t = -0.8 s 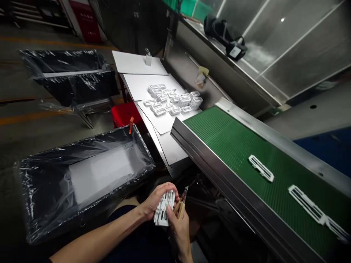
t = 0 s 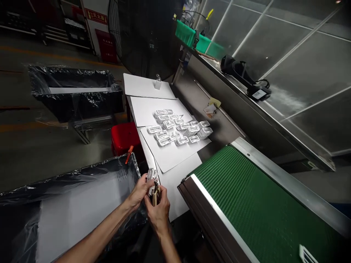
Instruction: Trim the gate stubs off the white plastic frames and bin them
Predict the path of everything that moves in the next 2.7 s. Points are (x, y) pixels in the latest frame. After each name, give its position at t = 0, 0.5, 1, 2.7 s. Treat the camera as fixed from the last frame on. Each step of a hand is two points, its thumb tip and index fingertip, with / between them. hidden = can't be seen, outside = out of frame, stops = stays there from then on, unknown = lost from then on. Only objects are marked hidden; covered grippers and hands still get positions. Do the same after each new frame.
wooden-handled cutters: (156, 194) (166, 189) (174, 185) (175, 180)
stack of white plastic frames: (152, 180) (157, 123) (159, 124) (115, 178)
left hand: (156, 178)/(155, 178) (157, 129)/(155, 123) (159, 130)/(157, 124) (118, 176)/(114, 178)

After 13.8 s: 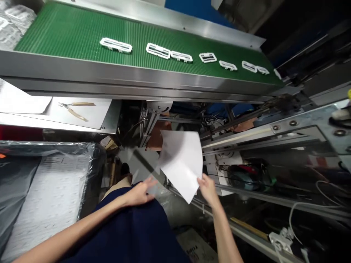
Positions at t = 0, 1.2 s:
white paper sheet: (182, 161) (184, 175)
left hand: (156, 193)/(159, 178) (143, 155)/(141, 152)
right hand: (199, 175)/(197, 172) (223, 203)/(221, 195)

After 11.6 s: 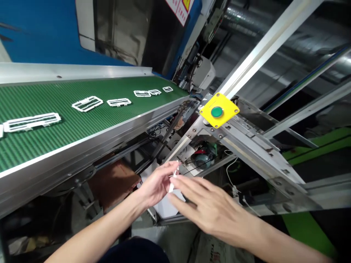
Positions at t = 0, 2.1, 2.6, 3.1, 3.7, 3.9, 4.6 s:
left hand: (177, 164)/(179, 164) outside unknown

